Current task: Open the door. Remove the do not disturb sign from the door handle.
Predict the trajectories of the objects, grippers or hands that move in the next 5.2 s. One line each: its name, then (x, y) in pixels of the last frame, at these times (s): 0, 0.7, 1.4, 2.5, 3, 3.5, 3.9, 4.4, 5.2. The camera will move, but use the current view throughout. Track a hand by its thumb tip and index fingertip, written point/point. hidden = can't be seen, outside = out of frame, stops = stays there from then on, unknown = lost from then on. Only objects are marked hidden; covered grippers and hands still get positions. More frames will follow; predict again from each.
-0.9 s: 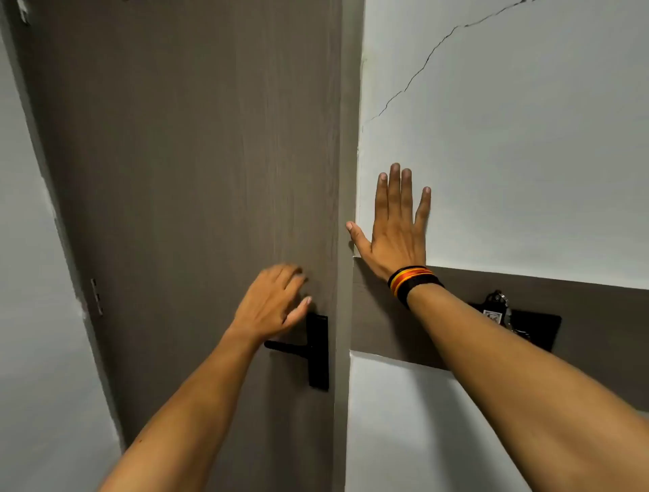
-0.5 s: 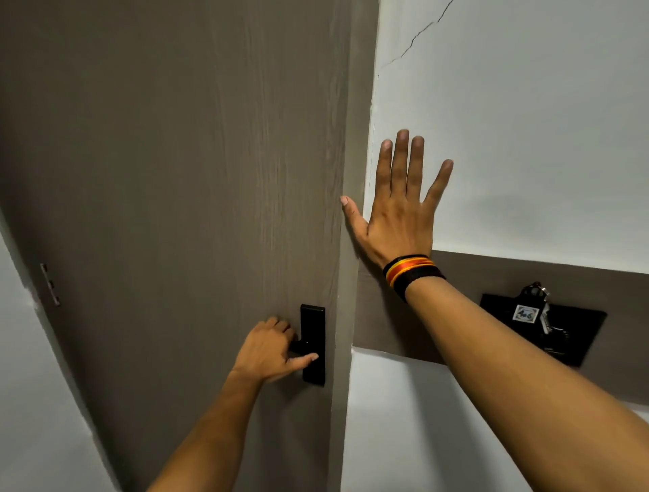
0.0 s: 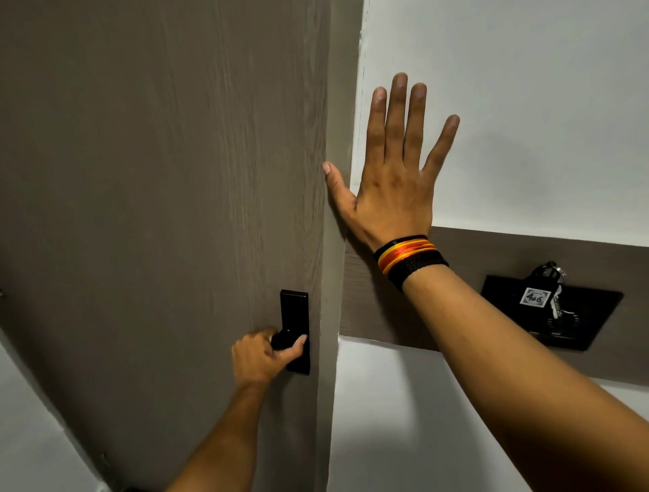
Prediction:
brown wooden door with black lever handle: (177, 218) (173, 228) (104, 296) outside outside (46, 320) (100, 274) (160, 238) (176, 225)
white do not disturb sign: hidden hidden outside outside (146, 474) (310, 352) (390, 297) (439, 260) (435, 258)
left hand: (305, 338)/(280, 359) (290, 370)/(264, 395) outside/(159, 478) outside outside outside (227, 474)/(162, 477) (294, 365)/(260, 383) (306, 332)/(274, 357)
right hand: (330, 157)/(390, 91) (345, 157)/(387, 97) (296, 434)/(285, 422) outside (138, 398)/(148, 393) (306, 295)/(309, 284) (373, 249)/(397, 229) (437, 202)/(462, 200) (433, 203)/(457, 201)

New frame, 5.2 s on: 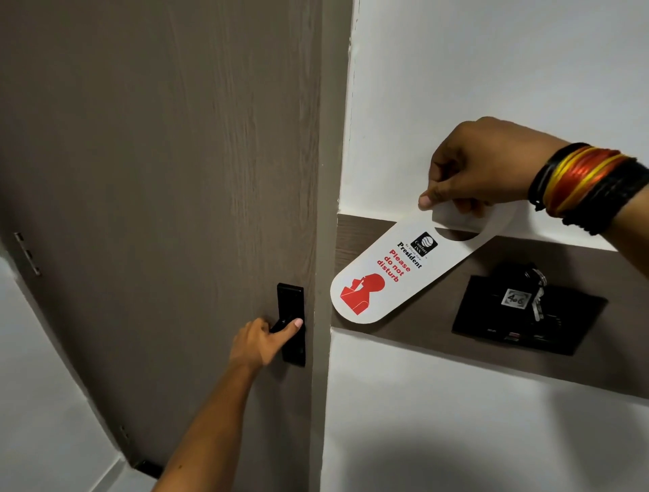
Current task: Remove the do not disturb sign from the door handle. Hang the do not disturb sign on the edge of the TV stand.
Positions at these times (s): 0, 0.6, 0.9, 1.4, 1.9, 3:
brown wooden door with black lever handle: (182, 213) (176, 202) (159, 198) (159, 198) (159, 198) hidden
white do not disturb sign: (416, 254) (414, 254) (411, 269) (360, 321) (398, 352) outside
left hand: (299, 320)/(270, 342) (305, 324)/(262, 334) (303, 303)/(277, 312) (324, 295)/(330, 306) (360, 347)/(370, 358) outside
right hand: (416, 200)/(440, 199) (419, 200)/(445, 198) (412, 216)/(436, 214) (345, 237)/(362, 219) (431, 376)/(431, 377) outside

